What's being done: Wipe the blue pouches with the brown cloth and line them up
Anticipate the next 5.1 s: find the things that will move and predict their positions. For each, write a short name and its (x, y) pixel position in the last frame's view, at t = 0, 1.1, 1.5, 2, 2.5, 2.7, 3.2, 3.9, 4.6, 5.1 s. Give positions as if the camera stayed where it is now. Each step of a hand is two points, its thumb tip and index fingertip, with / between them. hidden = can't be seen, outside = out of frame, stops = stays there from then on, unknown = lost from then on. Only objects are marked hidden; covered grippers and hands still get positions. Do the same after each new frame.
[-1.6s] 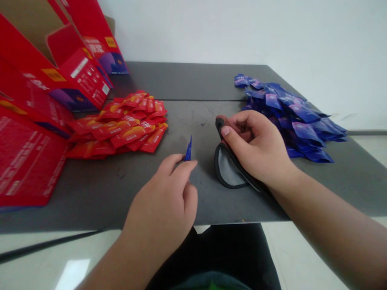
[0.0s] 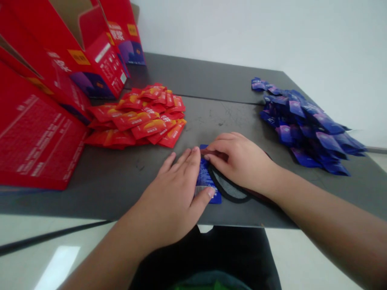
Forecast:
blue pouch: (207, 177) (205, 177) (205, 168) (203, 175) (210, 193) (205, 182) (249, 130) (317, 112) (328, 108) hidden
brown cloth: (230, 176) (225, 167) (233, 199) (226, 182) (225, 154) (232, 152) (282, 194) (248, 160) (244, 159) (230, 124)
left hand: (211, 190)/(201, 153) (214, 195)/(197, 144) (211, 194)/(197, 145) (214, 197)/(197, 146) (220, 225)/(221, 185) (194, 213)/(203, 187) (230, 148)/(228, 128) (236, 169)/(236, 141) (228, 159)/(218, 135) (181, 143)/(173, 121)
right hand: (208, 155)/(207, 156) (205, 147)/(203, 147) (209, 188)/(203, 189) (206, 170)/(201, 169) (211, 132)/(213, 135) (209, 136)/(210, 139) (291, 125)/(253, 129) (317, 108)/(318, 105) (319, 107)/(311, 102) (233, 130)/(219, 119)

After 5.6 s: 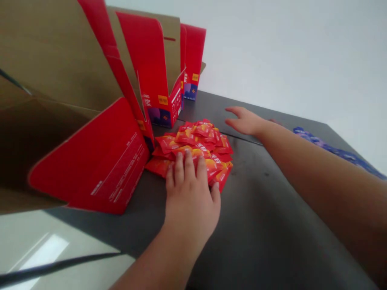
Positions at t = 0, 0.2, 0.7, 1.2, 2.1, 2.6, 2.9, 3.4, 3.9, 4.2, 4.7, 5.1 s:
brown cloth: (278, 145) (278, 135) stops
pile of red pouches: (195, 151) (192, 156) (204, 161) (213, 159) (234, 170) (227, 167) (222, 157) (224, 153) (233, 154) (237, 156) (242, 158) (246, 157)
red pouch: hidden hidden hidden hidden (208, 206) (179, 205) (177, 205) (180, 198) (180, 198) (179, 196) (179, 195) (188, 206)
red pouch: hidden hidden hidden hidden (243, 230) (223, 244) (220, 246) (217, 237) (217, 236) (216, 235) (217, 234) (220, 231)
left hand: (211, 183)/(201, 157) (207, 179)/(195, 154) (228, 196)/(215, 166) (250, 202)/(231, 180) (212, 248)/(219, 207) (221, 273)/(218, 219) outside/(219, 224) (221, 287)/(217, 216) (228, 286)/(218, 214) (226, 283)/(218, 212) (219, 274)/(215, 206) (205, 234)/(200, 197)

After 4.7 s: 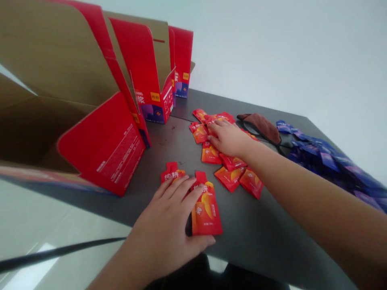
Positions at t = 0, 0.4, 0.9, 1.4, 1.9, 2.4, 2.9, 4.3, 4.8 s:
pile of red pouches: (229, 147) (232, 145) (232, 145) (232, 145) (232, 145) (232, 145) (232, 145) (232, 145) (222, 135)
red pouch: (173, 178) (180, 185) (183, 183) (180, 180) (179, 178) (181, 177) (181, 179) (153, 158) (153, 157)
red pouch: (206, 207) (208, 203) (208, 201) (206, 198) (209, 195) (206, 197) (203, 199) (172, 156) (172, 159)
red pouch: (230, 176) (230, 176) (230, 176) (230, 176) (230, 176) (230, 176) (228, 177) (188, 156) (190, 163)
red pouch: (252, 181) (252, 181) (252, 181) (252, 181) (252, 181) (252, 181) (261, 176) (260, 188) (260, 188)
left hand: (208, 238)/(204, 185) (195, 206)/(191, 179) (195, 203)/(194, 181) (193, 200)/(190, 177) (191, 196)/(190, 178) (196, 200)/(196, 180) (210, 222)/(197, 181) (176, 167)/(175, 156) (186, 162)/(182, 149)
right hand: (207, 138)/(206, 132) (205, 241)/(201, 187) (205, 230)/(198, 199) (205, 228)/(199, 200) (212, 219)/(204, 204) (205, 234)/(196, 206) (227, 189)/(226, 184) (174, 192)/(180, 155) (184, 129)/(191, 115)

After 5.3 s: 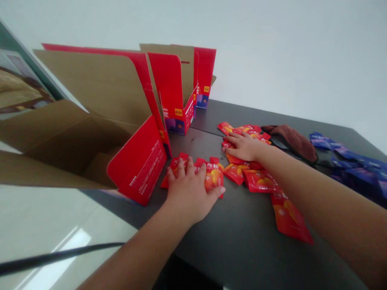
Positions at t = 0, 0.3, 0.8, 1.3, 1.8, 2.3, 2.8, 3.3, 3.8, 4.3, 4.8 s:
pile of red pouches: (251, 155) (256, 158) (272, 159) (277, 157) (272, 157) (272, 159) (272, 159) (272, 159) (272, 159) (272, 152) (268, 145)
red pouch: (175, 170) (182, 160) (187, 154) (187, 154) (186, 154) (187, 151) (192, 148) (191, 149) (190, 149) (190, 152) (190, 152)
red pouch: (197, 172) (202, 160) (201, 161) (201, 161) (203, 159) (202, 161) (203, 156) (206, 158) (203, 154) stops
red pouch: (213, 177) (218, 163) (217, 159) (217, 159) (219, 160) (222, 164) (216, 162) (218, 158) (217, 162) (212, 160) (212, 160)
red pouch: (290, 217) (290, 217) (288, 218) (288, 204) (293, 207) (294, 199) stops
left hand: (221, 185)/(203, 163) (219, 170)/(211, 152) (258, 179)/(256, 162) (279, 173)/(272, 154) (222, 174)/(209, 155) (216, 185)/(204, 154) (207, 172)/(204, 153) (205, 171)/(209, 154) (208, 170)/(213, 159) (264, 170)/(254, 153) (267, 156)/(264, 143)
right hand: (222, 149)/(223, 137) (235, 151)/(234, 139) (262, 213)/(264, 177) (275, 186)/(270, 172) (297, 189)/(280, 175) (231, 184)/(223, 178) (208, 175)/(207, 156) (216, 166)/(214, 149) (212, 176)/(219, 168) (271, 163)/(279, 149) (269, 153)/(275, 143)

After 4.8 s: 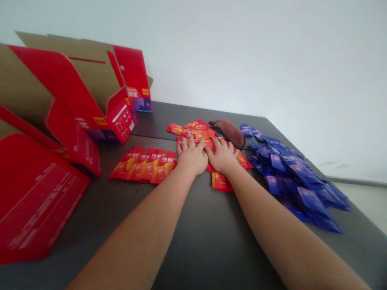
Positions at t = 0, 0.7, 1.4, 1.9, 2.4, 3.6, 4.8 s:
pile of red pouches: (206, 141) (201, 132) (196, 134) (200, 135) stops
red pouch: (221, 180) (221, 180) (221, 180) (221, 180) (221, 180) (221, 180) (209, 182)
red pouch: hidden hidden (175, 136) (140, 166) (141, 165) (139, 163) (154, 165)
left hand: (205, 151)/(203, 139) (207, 141)/(203, 131) (167, 147)/(179, 137) (143, 175)/(143, 165) (142, 175)/(152, 160) (139, 166)/(138, 151) (137, 161)/(142, 151)
right hand: (207, 148)/(213, 138) (208, 137)/(214, 130) (196, 119)/(189, 121) (146, 186)/(156, 154) (147, 184)/(154, 157) (137, 190)/(148, 149) (204, 200)/(199, 193)

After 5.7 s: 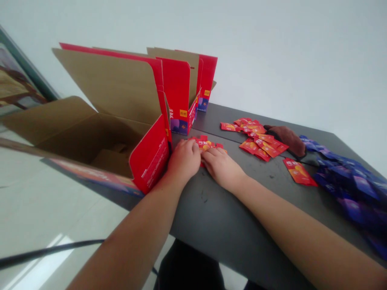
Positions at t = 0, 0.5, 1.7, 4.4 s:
red pouch: (216, 150) (220, 158) stops
red pouch: (299, 172) hidden (292, 169) (277, 205)
left hand: (201, 147)/(198, 140) (211, 155)/(210, 145) (213, 157)/(209, 146) (316, 284)/outside
right hand: (203, 160)/(199, 160) (268, 164)/(271, 155) (280, 175)/(291, 168) (278, 212)/(267, 196)

